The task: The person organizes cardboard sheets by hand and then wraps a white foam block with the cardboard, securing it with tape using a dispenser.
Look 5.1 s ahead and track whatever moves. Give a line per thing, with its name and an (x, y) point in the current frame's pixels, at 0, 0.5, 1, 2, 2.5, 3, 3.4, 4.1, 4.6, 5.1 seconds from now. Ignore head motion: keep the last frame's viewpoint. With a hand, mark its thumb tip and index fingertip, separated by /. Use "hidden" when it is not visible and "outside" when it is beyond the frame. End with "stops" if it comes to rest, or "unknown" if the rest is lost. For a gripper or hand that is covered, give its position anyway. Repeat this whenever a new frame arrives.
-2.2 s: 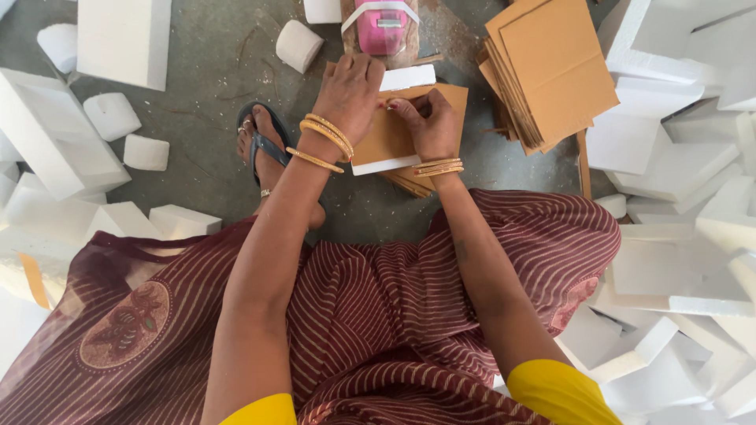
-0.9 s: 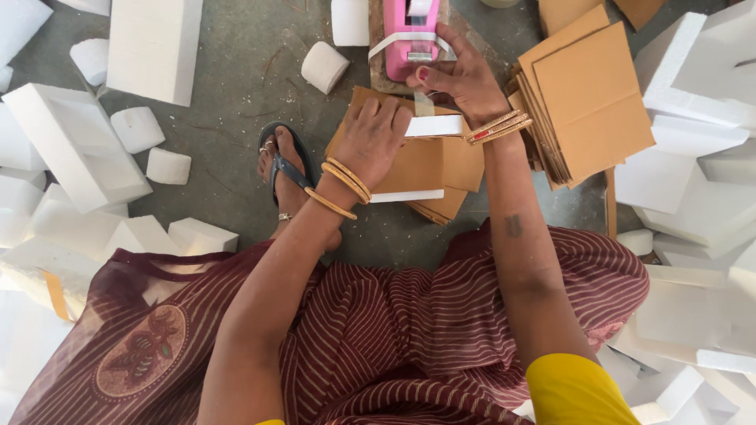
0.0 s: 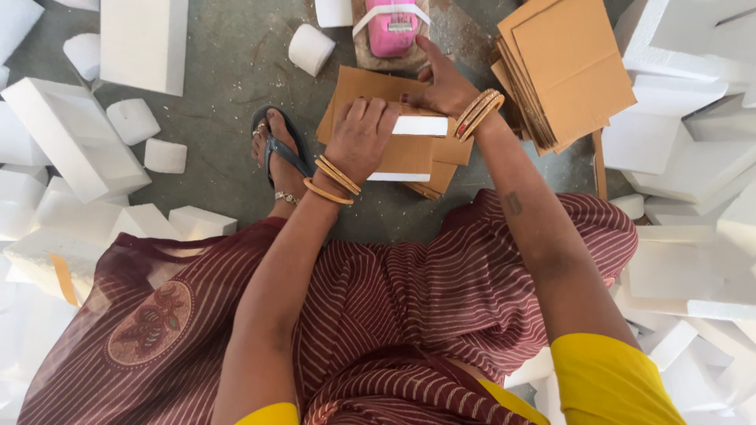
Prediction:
L-shaped white foam block lined with cardboard: (402, 144) (404, 133) (405, 138) (378, 124) (397, 127) (407, 138) (408, 134) (405, 131) (412, 125) (410, 122)
left hand: (388, 130)/(394, 106) (395, 115)/(397, 95) (383, 120)/(397, 91) (370, 139)/(357, 136) (420, 172)/(423, 182) (413, 118)/(407, 68) (409, 116)/(400, 59) (397, 114)/(390, 79) (400, 116)/(393, 85) (400, 112)/(392, 85)
right hand: (405, 100)/(421, 35) (448, 89)/(467, 46) (402, 130)/(425, 92) (417, 153)/(428, 83) (431, 122)/(415, 80) (427, 119)/(413, 80) (426, 120)/(433, 82) (424, 117)/(433, 77) (459, 101)/(443, 66) outside/(414, 12)

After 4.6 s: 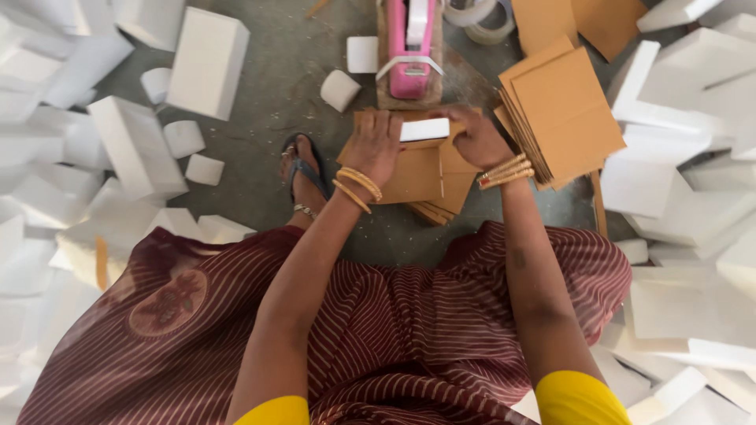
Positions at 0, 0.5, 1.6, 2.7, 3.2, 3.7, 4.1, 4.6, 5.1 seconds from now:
L-shaped white foam block lined with cardboard: (412, 153) (410, 151) (411, 148) (406, 156) (408, 160) (404, 161) (411, 157) (412, 155) (396, 140)
left hand: (403, 146)/(397, 119) (402, 142)/(396, 118) (394, 135)/(398, 108) (393, 139)/(397, 114) (391, 150)/(398, 125) (394, 150)/(397, 126) (397, 144)/(403, 122) (394, 145)/(401, 116) (382, 170)/(353, 151)
right hand: (454, 135)/(438, 105) (417, 49)/(419, 64) (419, 147)/(446, 132) (411, 102)/(416, 61) (413, 123)/(429, 68) (429, 117)/(443, 73) (415, 151)/(440, 93) (408, 155)/(423, 121) (421, 152)/(428, 115)

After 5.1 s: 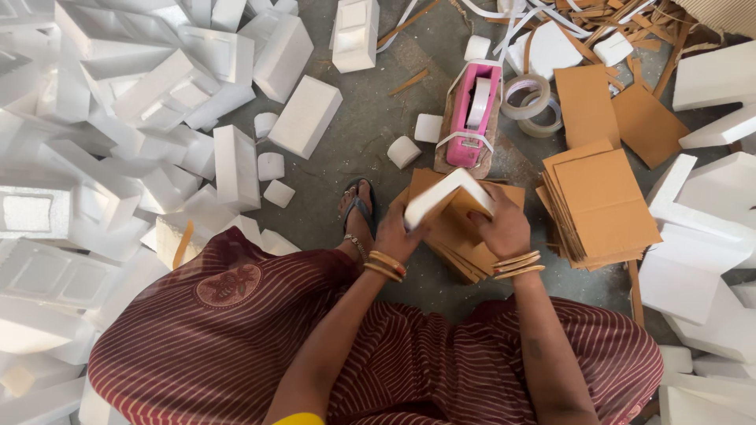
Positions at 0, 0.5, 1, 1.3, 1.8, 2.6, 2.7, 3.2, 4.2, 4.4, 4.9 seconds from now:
L-shaped white foam block lined with cardboard: (450, 203) (463, 204) (464, 202) (465, 199) (467, 200) (463, 201) (460, 199) (468, 201) stops
strip of clear tape: hidden hidden hidden hidden hidden (484, 165) (478, 190) (467, 212) (478, 185) (477, 189) hidden
left hand: (433, 227)/(411, 207) (457, 209)/(456, 177) (450, 204)/(446, 178) (453, 202)/(447, 175) (454, 202)/(451, 177) (456, 208)/(453, 185) stops
right hand: (471, 216)/(481, 187) (471, 215)/(471, 187) (476, 211)/(483, 188) (476, 209)/(483, 188) (487, 196)/(485, 184) (483, 154)/(484, 158) (480, 187)/(482, 188) (474, 214)/(481, 220) (477, 166)/(491, 143) (476, 166)/(492, 143) (477, 165)/(483, 142)

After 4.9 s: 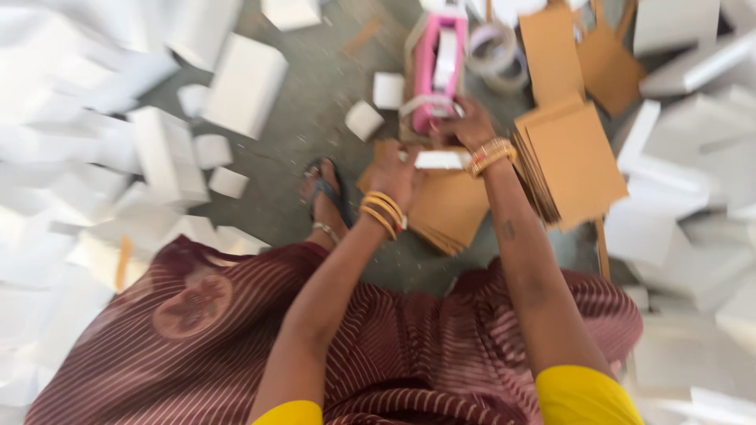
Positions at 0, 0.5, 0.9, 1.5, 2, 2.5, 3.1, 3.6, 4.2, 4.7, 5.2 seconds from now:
L-shaped white foam block lined with cardboard: (431, 163) (436, 186) (433, 185) (405, 183) (398, 166) (416, 164) (418, 166) (425, 175) (417, 178) (426, 191) (540, 228)
left hand: (423, 173)/(419, 147) (425, 191)/(427, 169) (428, 199)/(431, 176) (392, 176)/(375, 157) (373, 176)/(362, 164) (366, 205)/(367, 183) (366, 176)/(382, 162) (399, 191)/(387, 157) (415, 207)/(368, 146) (410, 214)/(391, 159) (363, 187)/(363, 171)
right hand: (436, 124)/(439, 98) (441, 159)/(456, 130) (439, 169)/(466, 130) (458, 146)/(460, 134) (434, 185)/(444, 152) (453, 169)/(467, 125) (458, 170)/(470, 129) (460, 168)/(467, 138) (460, 165)/(468, 135) (474, 185)/(476, 153) (547, 193)/(552, 149)

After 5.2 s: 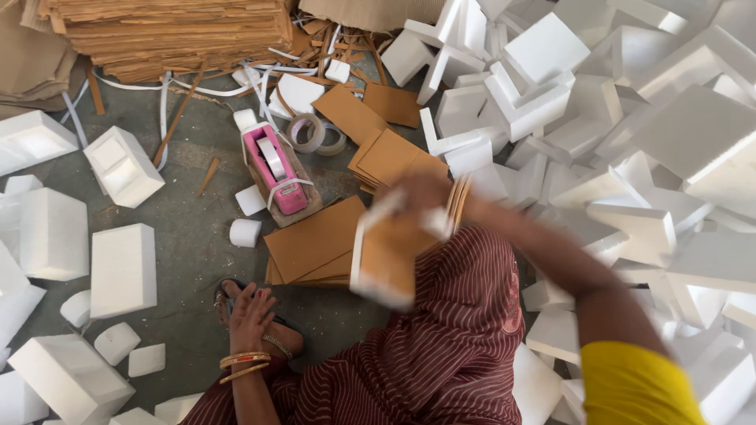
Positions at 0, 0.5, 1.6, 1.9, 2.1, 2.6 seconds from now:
L-shaped white foam block lined with cardboard: (392, 246) (449, 42) hidden hidden hidden hidden
brown rectangular cardboard sheet: (317, 238) (317, 238) (296, 245) (301, 237) (294, 237) (300, 237)
left hand: (257, 299)/(252, 286) (250, 300)/(243, 292) (250, 288)/(225, 279) (292, 268)/(250, 255) (289, 276)/(248, 263) (285, 269)/(244, 257)
right hand: (379, 219)/(364, 189) (412, 70)/(441, 27) (339, 254)/(344, 220) (344, 250)/(345, 218) (340, 251)/(341, 216) (375, 199)/(388, 155)

